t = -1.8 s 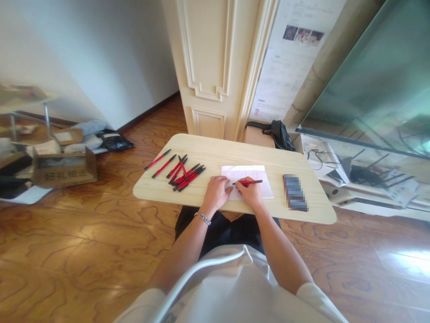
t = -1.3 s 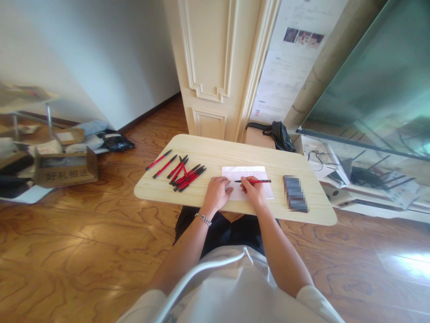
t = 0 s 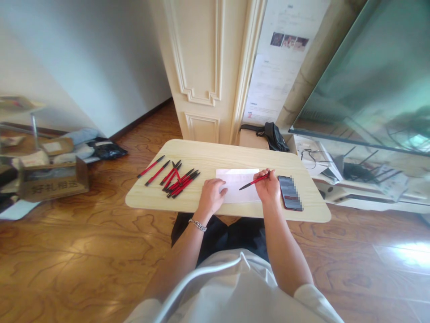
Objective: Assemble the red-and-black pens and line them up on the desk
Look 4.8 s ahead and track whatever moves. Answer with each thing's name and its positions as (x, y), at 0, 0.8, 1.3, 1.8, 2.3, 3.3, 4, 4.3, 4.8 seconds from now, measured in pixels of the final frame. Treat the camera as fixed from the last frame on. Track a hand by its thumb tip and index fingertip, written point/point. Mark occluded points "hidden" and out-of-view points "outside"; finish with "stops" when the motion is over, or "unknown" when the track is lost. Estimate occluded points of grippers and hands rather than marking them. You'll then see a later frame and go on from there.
red-and-black pen: (256, 180) (253, 177) (286, 159) (285, 163) stops
red pen barrel with black clicker: (177, 173) (177, 173) (177, 173) (177, 173) (177, 173) (177, 173) (187, 170) (192, 168) (242, 196)
black pen grip tip: hidden hidden hidden hidden hidden hidden hidden (191, 154) (243, 176)
left hand: (228, 189)/(229, 184) (248, 172)/(249, 173) (234, 187)/(234, 184) (231, 188)/(230, 185) (228, 187)/(226, 184) (207, 179)/(207, 177) (182, 172)/(175, 177) (196, 169)/(193, 178) (245, 192)/(244, 199)
right hand: (274, 167)/(268, 171) (259, 188)/(256, 186) (289, 167)/(288, 167) (287, 169)/(288, 169) (286, 169)/(288, 169) (282, 164)/(283, 166) (250, 184)/(250, 187) (248, 184)/(247, 186) (244, 185)/(241, 187)

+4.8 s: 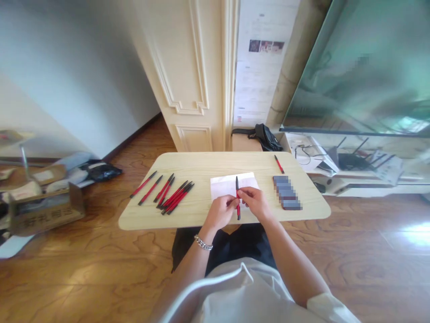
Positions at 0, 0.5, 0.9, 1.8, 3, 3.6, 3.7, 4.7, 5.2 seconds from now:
left hand: (240, 199)/(241, 206) (229, 200)/(229, 199) (227, 203)/(228, 203) (227, 198)/(228, 198) (238, 193)/(237, 200) (237, 190)/(238, 195) (236, 191)/(237, 194) stops
right hand: (239, 192)/(237, 193) (236, 190)/(238, 196) (237, 189)/(238, 193) (232, 186)/(235, 190) (237, 180)/(233, 188) (236, 177)/(231, 180) stops

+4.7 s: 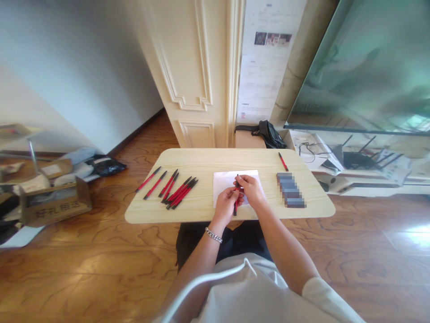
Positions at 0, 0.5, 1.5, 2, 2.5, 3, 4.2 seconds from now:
red pen barrel with black clicker: (236, 203) (236, 202) (236, 203) (236, 203) (234, 205) (224, 211) (230, 214)
black pen grip tip: (237, 181) (237, 180) (237, 180) (237, 179) (242, 165) (229, 186) (232, 189)
thin ink refill: hidden hidden hidden hidden (237, 182) (223, 185) hidden
left hand: (240, 190)/(241, 190) (240, 190)/(240, 190) (240, 191)/(239, 188) (240, 190)/(239, 188) (239, 191)/(238, 189) (227, 193)/(227, 192) (233, 195)/(233, 194)
right hand: (238, 176)/(236, 180) (238, 176)/(235, 178) (238, 176)/(235, 178) (238, 176)/(235, 175) (243, 160)/(241, 162) (230, 187)/(231, 188) (237, 183)/(239, 188)

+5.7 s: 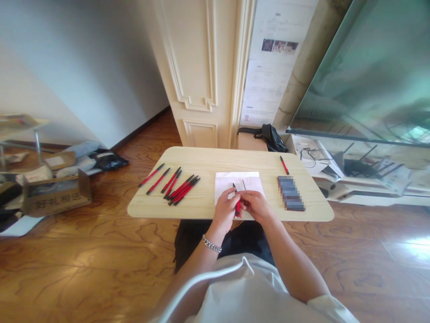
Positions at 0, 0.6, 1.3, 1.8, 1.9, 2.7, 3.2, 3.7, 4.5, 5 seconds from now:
red pen barrel with black clicker: (239, 207) (239, 211) (251, 190) (252, 190) (252, 190) (252, 189) (252, 186) (233, 189) stops
left hand: (242, 194)/(238, 188) (242, 196)/(242, 195) (242, 194)/(238, 187) (232, 193)/(231, 191) (228, 191)/(226, 189) (219, 190)/(218, 189) (224, 190)/(223, 189) (237, 189)/(236, 187) (238, 193)/(237, 189) (239, 193)/(239, 189)
right hand: (241, 195)/(238, 200) (249, 185)/(247, 188) (250, 192)/(252, 193) (255, 187)/(256, 191) (259, 186)/(260, 190) (252, 183)/(254, 187) (249, 177)/(251, 184) (249, 179)/(247, 181) (247, 179)/(243, 177) (240, 182)/(238, 181)

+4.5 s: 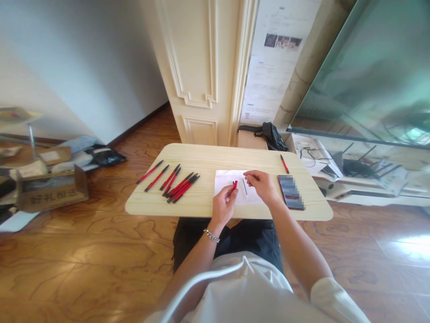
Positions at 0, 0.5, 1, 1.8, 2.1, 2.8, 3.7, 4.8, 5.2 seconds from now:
thin ink refill: (245, 187) (245, 187) (245, 187) (245, 185) (245, 181) (240, 175) (237, 179) stops
right hand: (247, 177)/(244, 176) (240, 181)/(238, 180) (239, 185)/(237, 182) (243, 184)/(247, 187) (245, 181)/(245, 184) (240, 175)/(239, 174) (237, 182)/(236, 183) (246, 164)/(244, 162) (240, 166)/(239, 164)

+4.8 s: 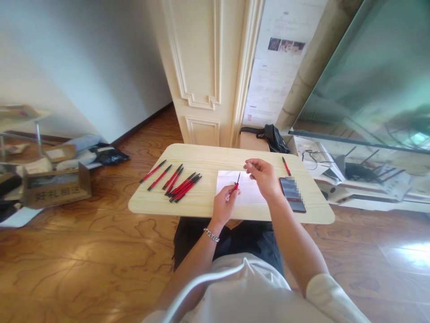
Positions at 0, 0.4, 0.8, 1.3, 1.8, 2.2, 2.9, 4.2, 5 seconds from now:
black pen grip tip: hidden hidden hidden hidden (240, 189) (247, 170) (241, 168) (239, 179) (238, 180)
right hand: (248, 165)/(246, 163) (242, 167)/(241, 165) (238, 175)/(238, 174) (239, 180)/(238, 181) (239, 184)/(241, 189) (248, 166)/(246, 163) (244, 163)/(244, 160) (242, 172)/(240, 170) (241, 172)/(238, 175)

